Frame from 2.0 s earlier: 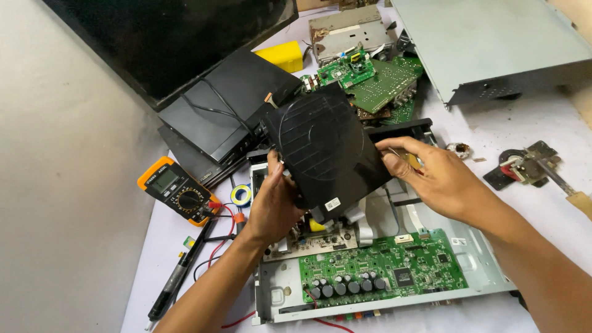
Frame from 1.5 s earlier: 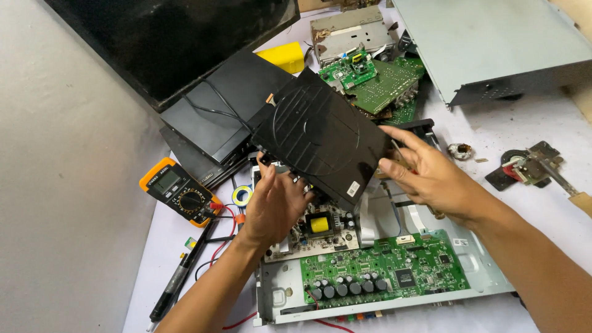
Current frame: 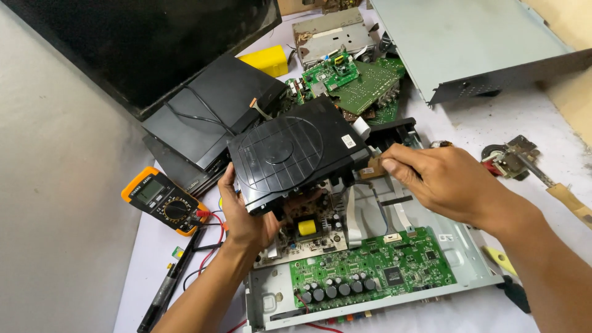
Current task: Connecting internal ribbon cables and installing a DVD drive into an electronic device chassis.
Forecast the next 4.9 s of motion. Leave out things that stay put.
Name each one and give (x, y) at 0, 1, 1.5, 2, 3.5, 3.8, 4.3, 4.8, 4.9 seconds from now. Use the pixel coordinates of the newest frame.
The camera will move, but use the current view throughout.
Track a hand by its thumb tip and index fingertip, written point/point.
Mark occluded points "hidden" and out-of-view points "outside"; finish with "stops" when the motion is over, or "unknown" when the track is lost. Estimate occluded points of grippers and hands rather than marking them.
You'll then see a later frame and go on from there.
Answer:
thin metal-shaft screwdriver: hidden (413, 175) (415, 177) (387, 186) hidden hidden hidden (332, 209) (331, 210)
left hand: (232, 164)/(269, 152) (237, 165)/(275, 152) (240, 165)/(271, 156) (235, 162)/(276, 153) (235, 173)/(267, 152) (226, 169)/(270, 144) (234, 164)/(287, 150) stops
right hand: (390, 168)/(386, 169) (389, 150)/(386, 165) (399, 155)/(401, 164) (393, 163)/(391, 192) (393, 145)/(385, 187) (393, 145)/(389, 185) (369, 212)/(353, 204) (343, 215)/(334, 201) (353, 211)/(335, 196)

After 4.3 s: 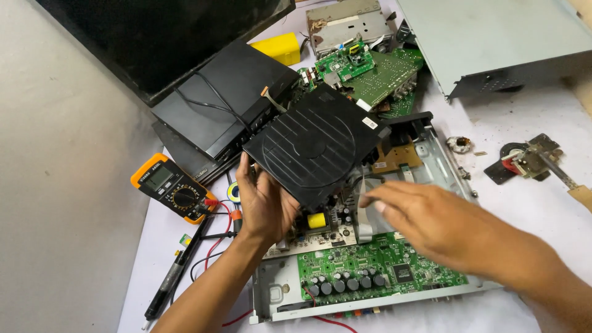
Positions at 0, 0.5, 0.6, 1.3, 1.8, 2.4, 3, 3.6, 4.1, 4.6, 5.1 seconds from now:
black DVD drive: (316, 145) (317, 150) (317, 151) (318, 153) (328, 157) (334, 160) (336, 161) (341, 163) (345, 165) (353, 168) (346, 164)
thin metal-shaft screwdriver: hidden (344, 205) (343, 205) (344, 205) (345, 210) (349, 206) (351, 205) (354, 204) (356, 207) (357, 211) (384, 197)
left hand: (244, 155)/(299, 142) (249, 154)/(294, 138) (250, 155)/(295, 140) (251, 163)/(302, 150) (259, 165)/(314, 162) (292, 180)/(274, 166) (295, 183)/(282, 162) (299, 185)/(275, 173) (303, 184)/(289, 172) (302, 186)/(296, 166) (300, 185)/(289, 164)
right hand: (382, 209)/(365, 200) (355, 211)/(346, 196) (365, 207)/(347, 191) (348, 207)/(354, 204) (348, 212)/(353, 206) (356, 209)/(361, 206) (356, 207)/(366, 215) (353, 208)/(374, 222) (354, 208)/(381, 224) (352, 213)/(380, 229) (356, 213)/(361, 173)

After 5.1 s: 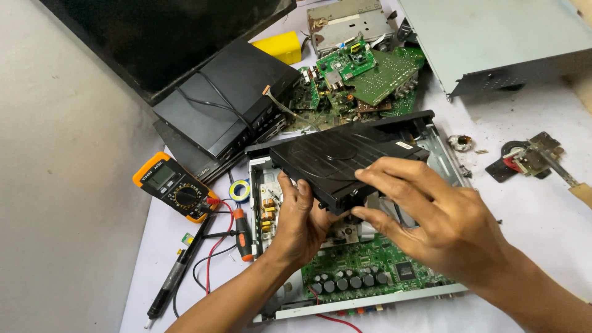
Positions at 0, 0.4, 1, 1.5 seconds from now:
black DVD drive: (348, 162) (342, 163) (336, 162) (346, 140)
thin metal-shaft screwdriver: (386, 195) (405, 185) (430, 173) (402, 163)
left hand: (303, 182)/(290, 162) (304, 185)/(298, 166) (269, 176)/(316, 159) (294, 180)/(294, 153)
right hand: (359, 210)/(364, 170) (358, 207)/(354, 188) (403, 172)/(429, 175) (381, 167)/(400, 139)

